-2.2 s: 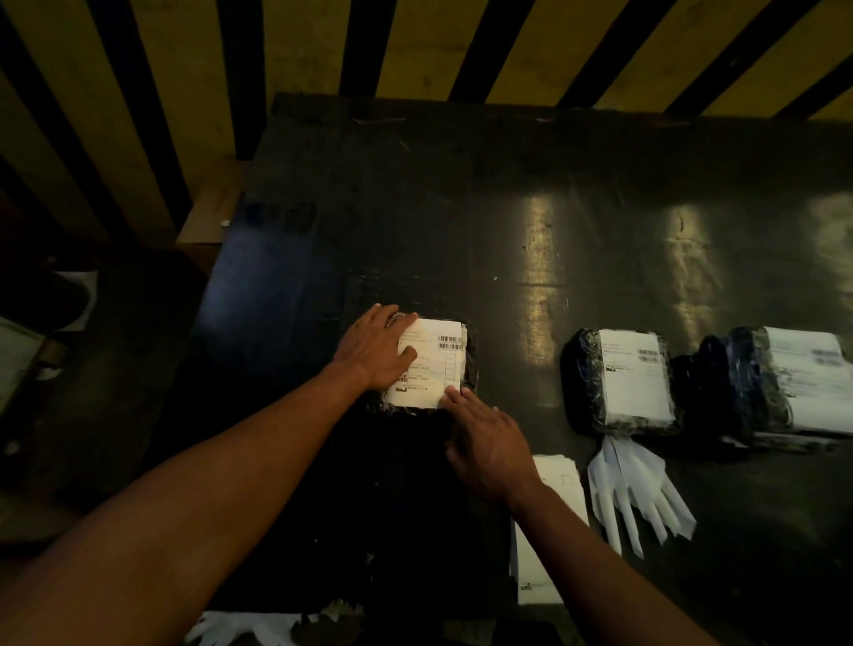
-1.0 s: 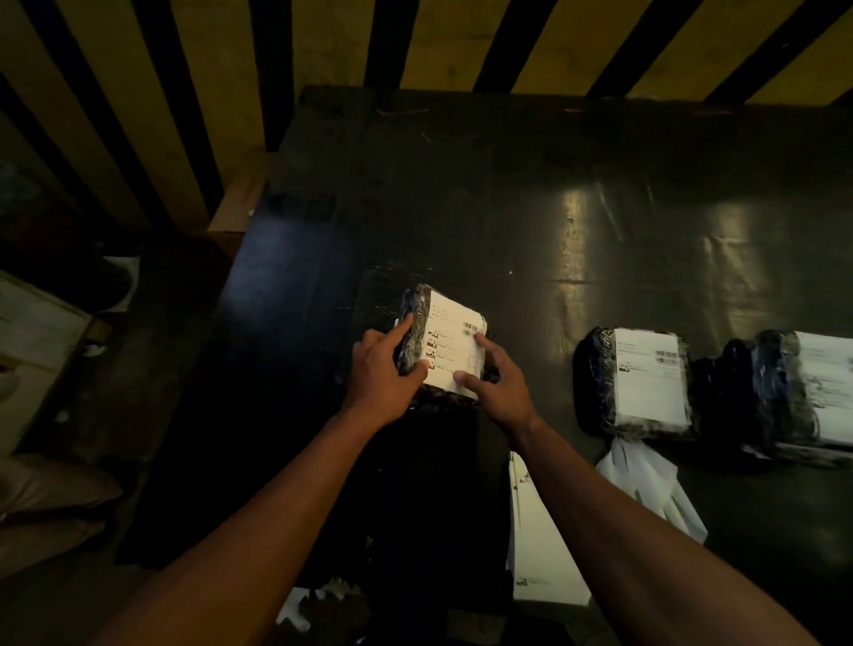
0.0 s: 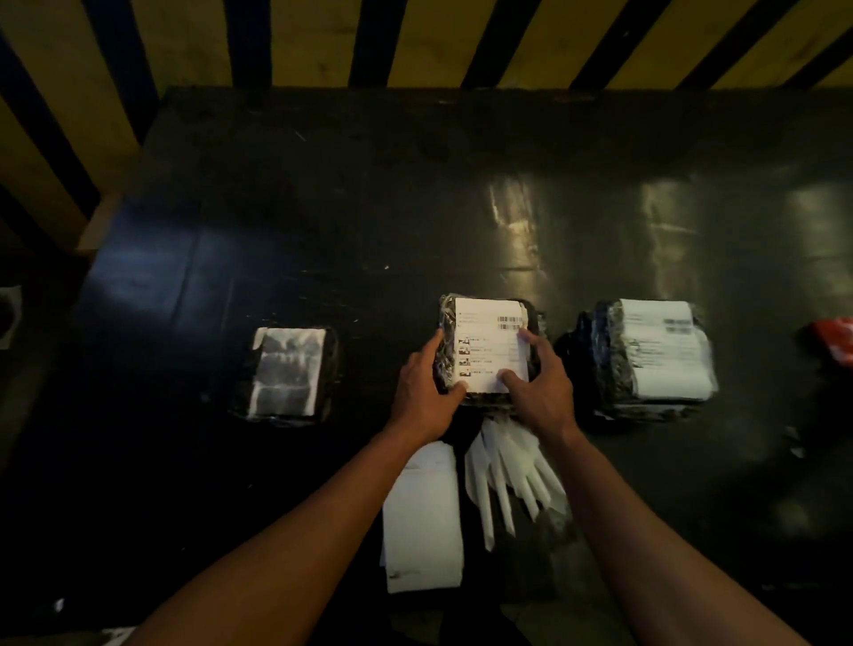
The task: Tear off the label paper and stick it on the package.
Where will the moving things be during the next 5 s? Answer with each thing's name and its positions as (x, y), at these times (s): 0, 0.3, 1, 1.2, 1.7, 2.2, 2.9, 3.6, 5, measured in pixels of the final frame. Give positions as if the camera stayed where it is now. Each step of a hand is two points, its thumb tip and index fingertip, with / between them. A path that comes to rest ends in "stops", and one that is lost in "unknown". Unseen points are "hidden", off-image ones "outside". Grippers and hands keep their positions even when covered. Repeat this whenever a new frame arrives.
black wrapped package with barcode label: (486, 346) (527, 347) (518, 360) stops
white adhesive label: (421, 498) (421, 498) (421, 498) (420, 499) (431, 503) (455, 485) (393, 438) (363, 422) (408, 410)
left hand: (461, 388)/(438, 330) (497, 388)/(475, 330) (388, 532)/(383, 481) (395, 533)/(395, 480) (400, 535)/(392, 475) (395, 488)/(391, 453) (380, 443)/(375, 401) (347, 427)/(340, 390) (391, 425)/(378, 383)
right hand: (503, 375)/(521, 335) (535, 384)/(550, 341) (448, 519)/(446, 492) (438, 513)/(442, 487) (451, 500)/(462, 484) (489, 484)/(482, 454) (442, 422)/(433, 398) (437, 382)/(434, 359) (426, 417)/(437, 387)

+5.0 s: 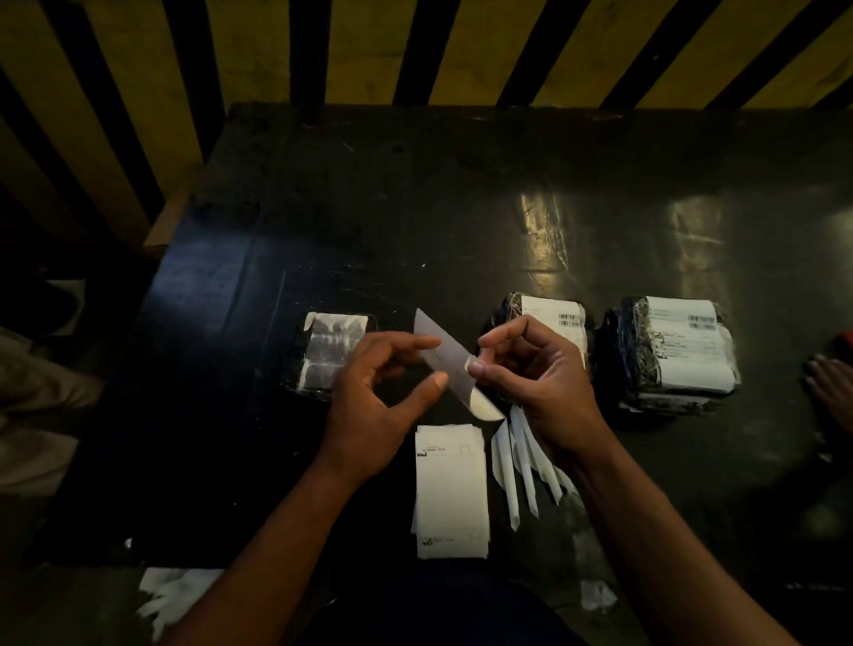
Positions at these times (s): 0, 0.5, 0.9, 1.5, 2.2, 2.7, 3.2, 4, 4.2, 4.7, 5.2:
white adhesive label: (456, 366) (459, 371) (440, 369) (424, 350) (407, 396) (411, 419) (451, 441) (430, 391) (435, 411) (399, 401) (355, 378)
translucent label backing paper: (456, 366) (487, 405) (477, 406) (469, 388) (522, 420) (552, 430) (547, 438) stops
left hand: (443, 373)/(434, 339) (454, 380)/(446, 345) (418, 364)/(426, 339) (411, 364)/(400, 331) (371, 391)/(361, 362) (401, 418)/(394, 386) (434, 425)/(430, 384) (439, 406)/(426, 380) (406, 396)/(388, 375) (373, 403)/(359, 380) (331, 380)/(333, 364)
right hand: (475, 365)/(483, 344) (472, 371)/(483, 359) (479, 373)/(476, 356) (474, 371)/(480, 336) (563, 430)/(571, 395) (561, 450)/(559, 415) (518, 461)/(517, 441) (445, 429)/(447, 393) (451, 408)/(458, 377) (426, 389)/(437, 375) (382, 374)/(382, 364)

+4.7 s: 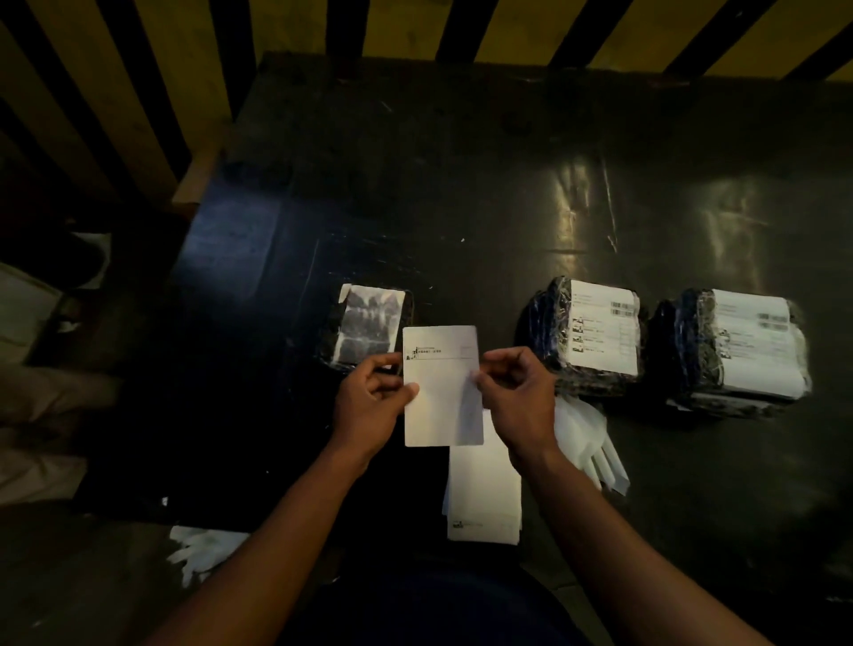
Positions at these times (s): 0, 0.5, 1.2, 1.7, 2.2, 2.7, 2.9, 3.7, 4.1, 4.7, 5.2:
white adhesive label: (443, 385) (394, 357) (370, 322) (369, 323) (369, 321) (364, 320) (371, 322) stops
left hand: (414, 386)/(400, 360) (370, 358)/(373, 341) (347, 325)/(347, 308) (347, 327)/(350, 311) (344, 334)/(351, 311) (352, 341)/(358, 310) (353, 342)/(359, 309) (361, 355)/(357, 316) stops
right hand: (472, 374)/(485, 361) (422, 355)/(423, 344) (390, 319)/(395, 305) (385, 321)/(394, 307) (390, 339)/(394, 315) (364, 330)/(377, 287) (388, 326)/(405, 288) (376, 349)/(389, 307) (385, 354)/(415, 311) (398, 380)/(399, 340) (394, 409)/(394, 362)

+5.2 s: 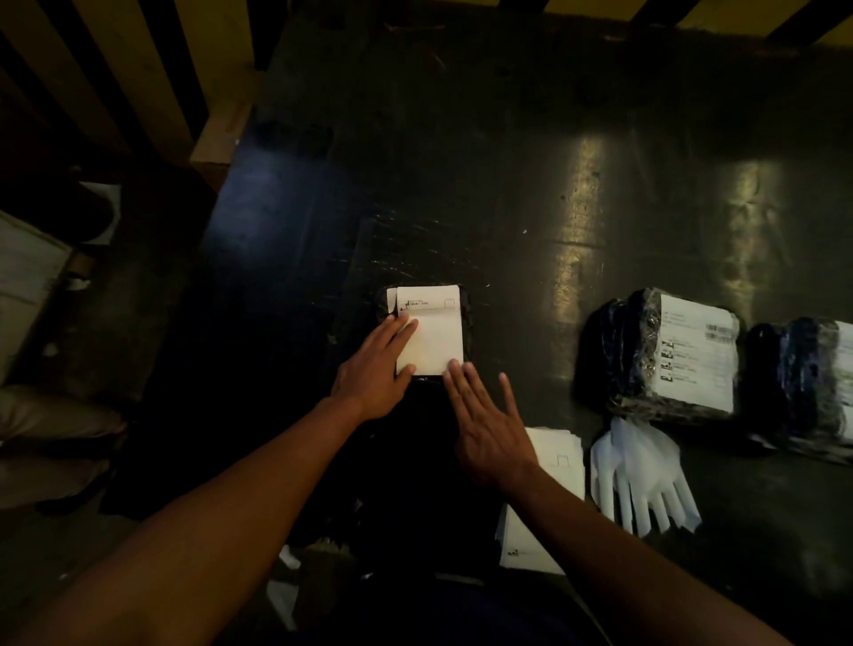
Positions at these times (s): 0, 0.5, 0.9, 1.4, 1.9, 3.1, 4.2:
black wrapped package with torn label remnant: (426, 332) (426, 332) (426, 332) (426, 332) (426, 332) (427, 336) (709, 345)
white adhesive label: (429, 330) (429, 330) (429, 330) (429, 330) (429, 330) (432, 334) (745, 350)
left hand: (410, 365)/(410, 317) (424, 422)/(422, 363) (424, 398)/(429, 346) (427, 378)/(434, 327) (439, 354)/(438, 301) (418, 360)/(395, 313) (722, 394)/(705, 318)
right hand: (454, 430)/(451, 374) (439, 414)/(445, 358) (442, 415)/(444, 356) (438, 416)/(444, 355) (432, 415)/(443, 356) (436, 366)/(448, 313) (740, 380)/(767, 337)

